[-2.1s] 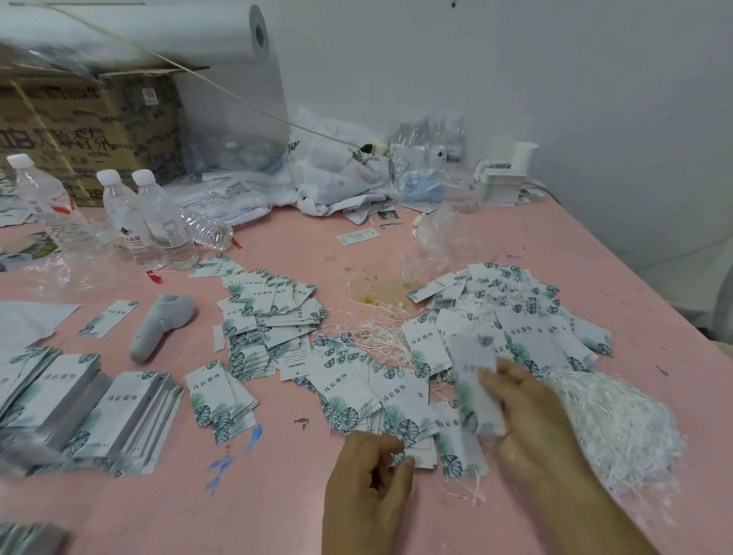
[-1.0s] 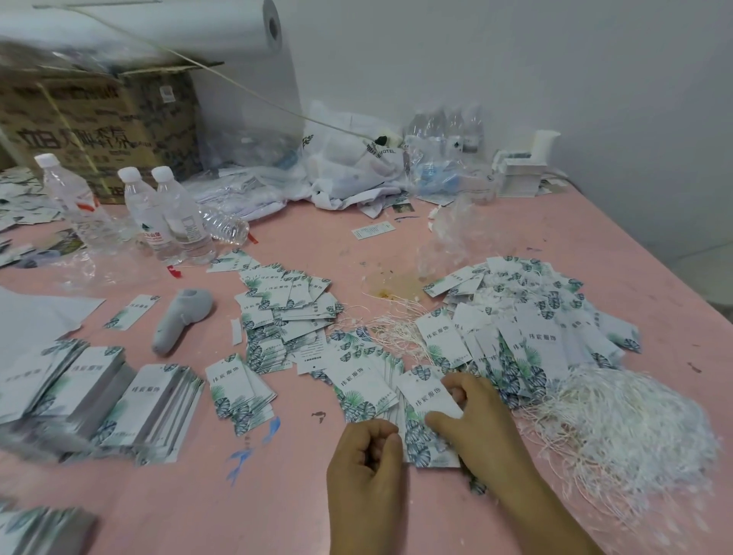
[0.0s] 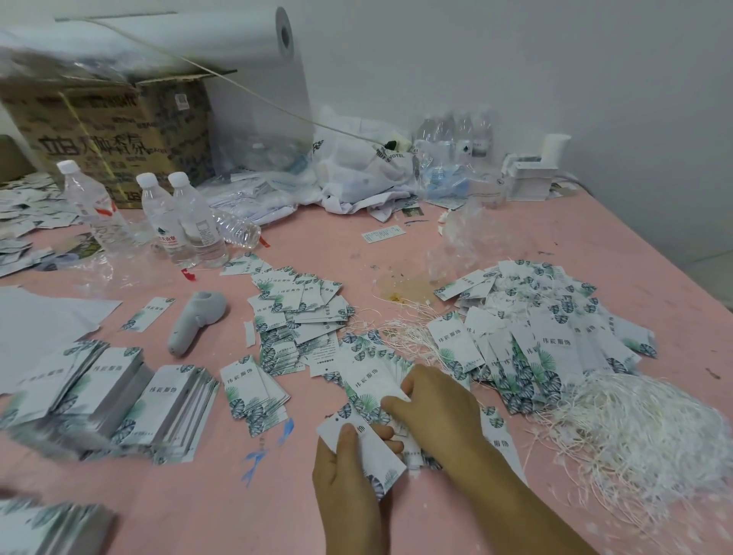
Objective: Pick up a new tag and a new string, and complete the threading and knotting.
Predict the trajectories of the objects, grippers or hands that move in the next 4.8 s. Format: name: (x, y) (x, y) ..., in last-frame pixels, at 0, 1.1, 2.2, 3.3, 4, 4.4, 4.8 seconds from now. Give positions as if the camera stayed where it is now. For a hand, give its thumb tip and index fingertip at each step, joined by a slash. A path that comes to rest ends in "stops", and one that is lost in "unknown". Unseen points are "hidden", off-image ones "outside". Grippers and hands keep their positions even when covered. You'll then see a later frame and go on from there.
large leaf-print tag: (363, 451) (400, 465) (413, 473) (413, 478) (398, 464) (409, 468) (430, 483)
white tag string: hidden hidden (548, 403) (475, 438) (486, 408) (516, 404) (457, 441)
left hand: (346, 424)/(369, 422) (381, 431)/(396, 412) (399, 433)/(409, 412) (415, 446)/(432, 419) (390, 432)/(404, 405) (404, 438)/(416, 410) (424, 445)/(426, 416)
right hand: (383, 395)/(406, 397) (443, 453)/(464, 482) (552, 392)/(540, 399) (455, 442)/(458, 450) (549, 429)/(525, 404) (558, 412)/(543, 397) (461, 436)/(453, 436)

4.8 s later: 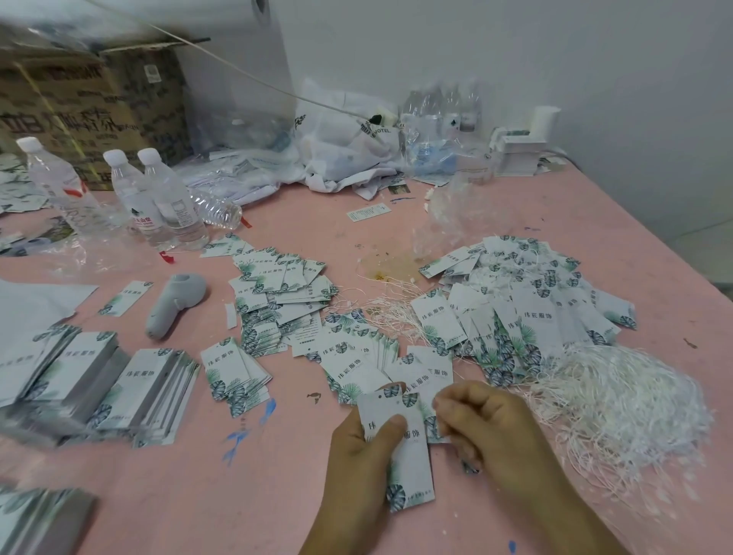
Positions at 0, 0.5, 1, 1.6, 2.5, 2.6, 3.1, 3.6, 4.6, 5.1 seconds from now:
large leaf-print tag: (407, 455) (408, 461) (406, 461) (416, 474) (430, 470) (429, 471) (443, 497) (445, 502) (462, 507) (468, 514)
small leaf-print tag: (376, 418) (376, 425) (378, 426) (384, 434) (372, 431) (372, 430) (373, 428) (392, 433) (408, 451) (412, 465)
white tag string: (434, 414) (416, 427) (416, 423) (419, 420) (439, 414) (433, 415) (423, 418) (415, 410) (419, 408) (410, 414)
left hand: (403, 420)/(405, 391) (422, 425)/(411, 399) (413, 420)/(412, 395) (415, 423)/(415, 404) (408, 413)/(398, 396) (408, 412)/(398, 391) (405, 409)/(397, 383) (399, 427)/(404, 405) (407, 413)/(419, 417) (411, 423)/(414, 427)
right hand: (438, 409)/(431, 409) (413, 412)/(422, 442) (422, 416)/(424, 440) (416, 416)/(431, 448) (476, 380)/(459, 378) (464, 381)/(446, 377) (407, 426)/(407, 413) (412, 413)/(415, 419) (414, 414)/(414, 415) (408, 422)/(408, 423)

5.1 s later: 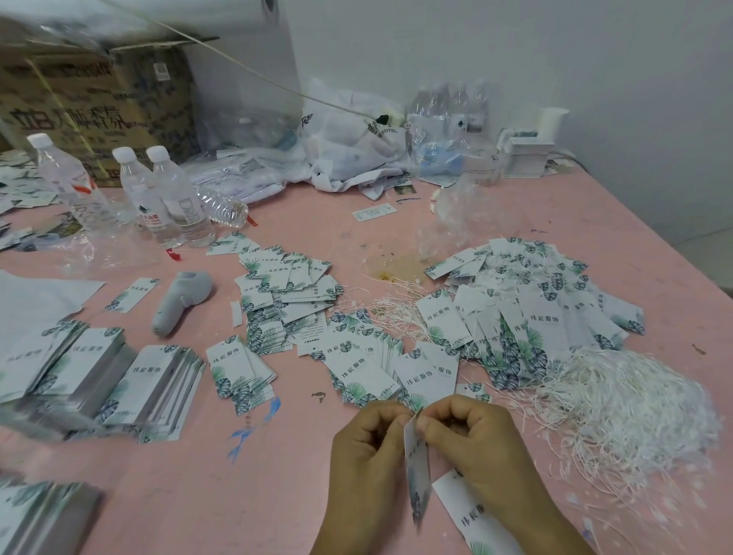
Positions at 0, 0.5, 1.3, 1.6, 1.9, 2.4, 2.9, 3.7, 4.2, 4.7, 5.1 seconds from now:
large leaf-print tag: (473, 517) (448, 488) (433, 477) (436, 472) (434, 465) (435, 472) (445, 477) (442, 490) stops
small leaf-print tag: (417, 467) (405, 454) (402, 457) hidden hidden hidden hidden hidden hidden hidden hidden
white tag string: (416, 415) (381, 408) (369, 418) (416, 420) (421, 411) (421, 413) (432, 413) (423, 419) stops
left hand: (416, 425)/(419, 428) (353, 394)/(368, 397) (362, 399)/(369, 399) (366, 393)/(383, 396) (389, 429)/(389, 393) (394, 409)/(407, 402) (423, 425)/(427, 421) (426, 425)/(427, 422) (421, 427)/(424, 428) stops
right hand: (413, 423)/(414, 424) (458, 445)/(450, 424) (463, 428)/(461, 422) (462, 422)/(435, 397) (447, 416)/(434, 399) (445, 418)/(435, 396) (443, 413)/(439, 397) (423, 419)/(414, 403) (431, 414)/(430, 403) (421, 419)/(418, 412) (422, 414)/(419, 408)

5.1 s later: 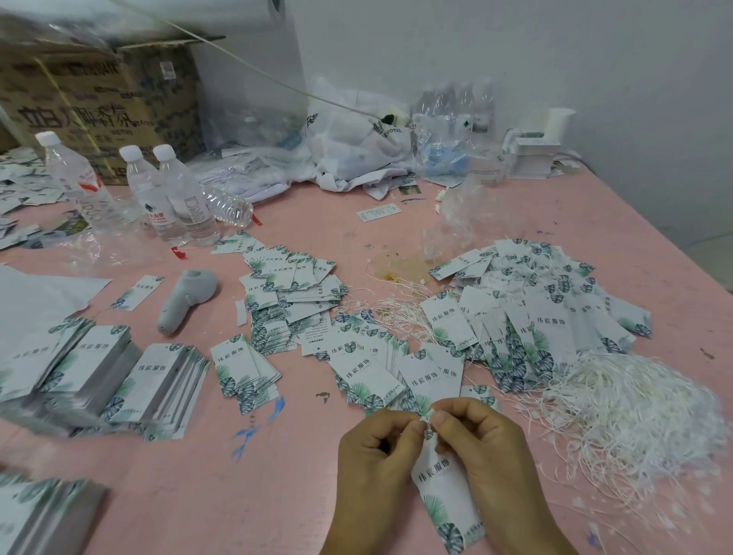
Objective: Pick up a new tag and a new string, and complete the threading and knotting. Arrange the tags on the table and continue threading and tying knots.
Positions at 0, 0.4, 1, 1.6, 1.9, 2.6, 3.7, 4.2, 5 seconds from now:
large leaf-print tag: (447, 491) (449, 490) (445, 483) (439, 439) (444, 429) (534, 319) (527, 300) stops
white tag string: (427, 418) (427, 420) (425, 415) (389, 403) hidden hidden hidden hidden hidden
large leaf-print tag: hidden hidden hidden hidden (436, 375) (436, 375) (442, 392) (405, 408) (351, 433)
fanned pile of leaf-print tags: (368, 362) (368, 362) (368, 362) (368, 362) (368, 362) (368, 362) (368, 362) (358, 362) (341, 361)
left hand: (424, 427)/(427, 430) (427, 428)/(432, 435) (409, 421)/(409, 422) (387, 406)/(380, 408) (426, 427)/(432, 427) (411, 421)/(424, 408) (407, 418)/(410, 400) unknown
right hand: (427, 416)/(425, 410) (424, 424)/(422, 418) (440, 422)/(433, 397) (431, 436)/(418, 412) (440, 423)/(424, 397) (529, 312)/(523, 299) (447, 395)/(449, 409) unknown

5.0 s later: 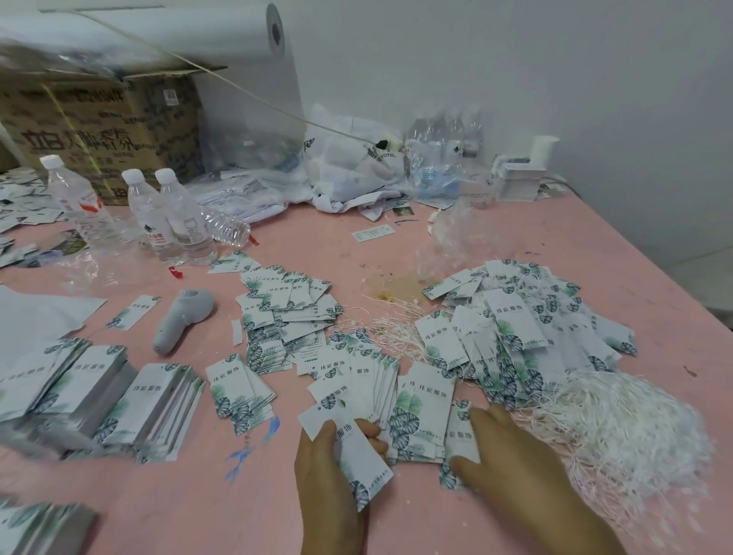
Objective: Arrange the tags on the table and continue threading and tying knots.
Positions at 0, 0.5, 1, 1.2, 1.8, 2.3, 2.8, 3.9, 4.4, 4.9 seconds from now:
large leaf-print tag: (346, 451) (350, 451) (361, 456) (366, 455) (332, 453) (334, 453) (347, 453) (395, 431) (477, 386) (516, 383)
small leaf-print tag: hidden (408, 419) (442, 390) (459, 388) hidden hidden hidden hidden hidden hidden
small bunch of leaf-print tags: (239, 394) (239, 394) (239, 394) (239, 394) (239, 394) (239, 394) (239, 394) (231, 384) (241, 401) (456, 419)
left hand: (328, 420)/(351, 410) (332, 419)/(352, 412) (346, 420)/(372, 419) (360, 426)/(388, 432) (309, 428)/(323, 407) (315, 424)/(329, 408) (351, 421)/(358, 398) (252, 419)/(234, 391) (242, 410)/(250, 380) (490, 506)/(466, 455)
right hand: (445, 452)/(456, 424) (393, 438)/(400, 382) (468, 391)/(458, 375) (502, 396)/(486, 378) (372, 459)/(376, 394) (403, 435)/(409, 388) (381, 461)/(376, 431) (419, 435)/(411, 421) (485, 396)/(482, 382) (517, 390)/(516, 378)

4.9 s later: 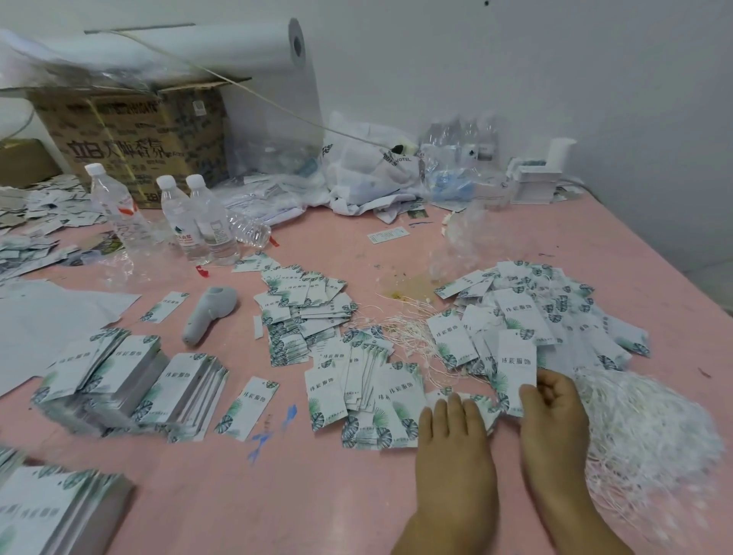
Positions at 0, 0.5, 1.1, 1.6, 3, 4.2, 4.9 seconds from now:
large leaf-print tag: (517, 372) (473, 383) (373, 419) (375, 423) (391, 436) (411, 484) (408, 474)
small bunch of leaf-print tags: (464, 412) (445, 415) (427, 428) (424, 421) (415, 396) stops
fanned pile of leaf-print tags: (349, 375) (328, 370) stops
small leaf-print tag: hidden hidden (430, 408) (424, 408) (416, 435) hidden hidden
left hand: (496, 495)/(474, 447) (461, 434)/(435, 374) (378, 402)/(392, 383) (359, 389)/(389, 387) (389, 408)/(406, 388) (426, 406)/(449, 428) (428, 406)/(429, 418)
right hand: (524, 385)/(523, 373) (484, 398)/(476, 382) (441, 418)/(442, 400) (425, 442)/(421, 434) (455, 407)/(452, 401) (426, 405)/(422, 415) (434, 417)/(433, 422)

